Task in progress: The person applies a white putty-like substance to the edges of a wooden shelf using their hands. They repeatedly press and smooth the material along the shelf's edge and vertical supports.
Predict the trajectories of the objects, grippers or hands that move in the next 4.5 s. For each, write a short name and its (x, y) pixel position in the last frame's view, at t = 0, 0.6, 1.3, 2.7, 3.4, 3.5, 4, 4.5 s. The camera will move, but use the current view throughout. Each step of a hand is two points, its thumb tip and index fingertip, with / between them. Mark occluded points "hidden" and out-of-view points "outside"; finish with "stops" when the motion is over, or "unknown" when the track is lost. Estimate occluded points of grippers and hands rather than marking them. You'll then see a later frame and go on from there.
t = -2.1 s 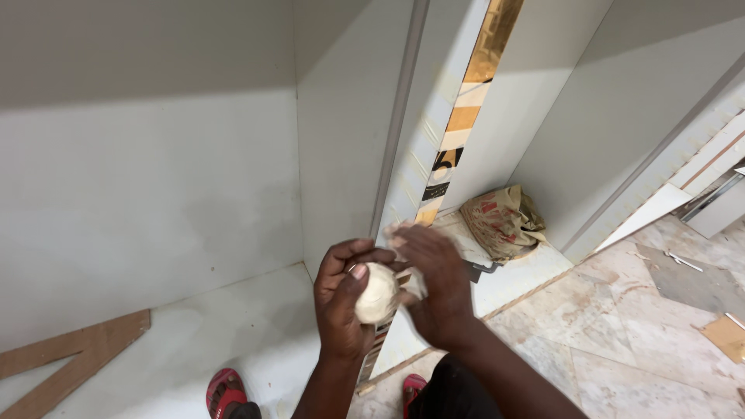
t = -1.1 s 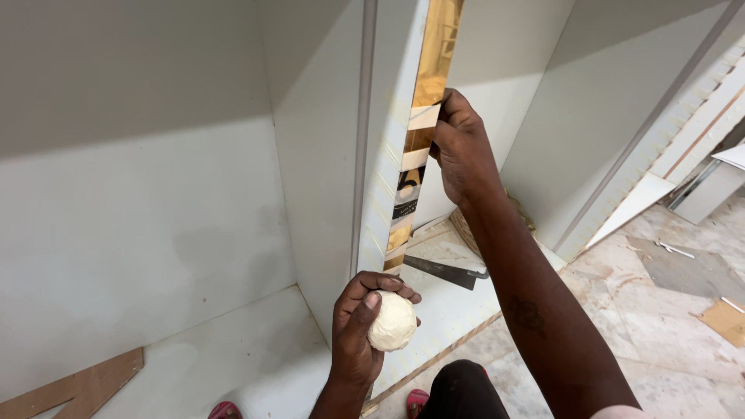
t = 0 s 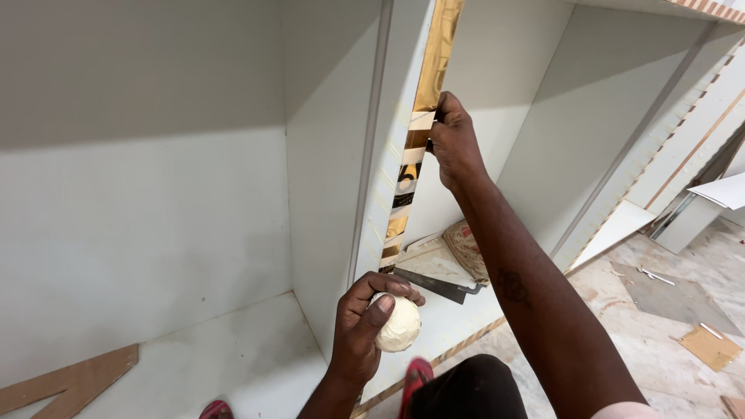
cream ball of masking tape: (395, 322) (394, 310) (394, 308) (367, 273) (343, 269) stops
strip of masking tape: (421, 120) (423, 119) (421, 117) (378, 153) (344, 251) (345, 257) (337, 272) (351, 275)
left hand: (389, 300)/(401, 294) (381, 286)/(396, 285) (382, 284)/(397, 284) (357, 272)/(361, 249) (292, 287)/(334, 243) (300, 290)/(337, 244) (328, 272)/(339, 247) (320, 276)/(336, 251)
right hand: (419, 125)/(418, 106) (426, 120)/(421, 114) (436, 118)/(426, 106) (367, 174)/(379, 182) (404, 240)/(401, 243) (403, 248)/(399, 250) (389, 265)/(387, 269) (394, 267)/(391, 267)

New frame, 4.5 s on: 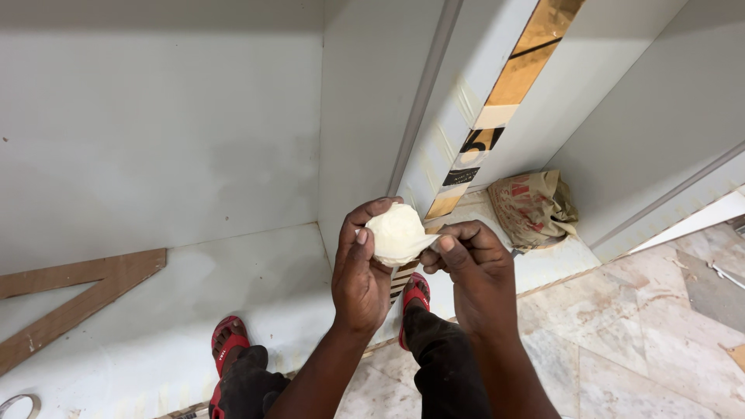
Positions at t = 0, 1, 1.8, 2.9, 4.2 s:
cream ball of masking tape: (395, 233) (418, 264) (420, 254) stops
strip of masking tape: (495, 115) (495, 115) (495, 115) (495, 115) (509, 119)
left hand: (362, 232)/(384, 206) (366, 228)/(390, 223) (405, 262)/(418, 215) (422, 264)/(426, 216) (419, 261)/(424, 213)
right hand: (447, 241)/(443, 239) (417, 299)/(449, 248) (502, 124)/(498, 96) (504, 106)/(511, 97) (526, 125)/(528, 113)

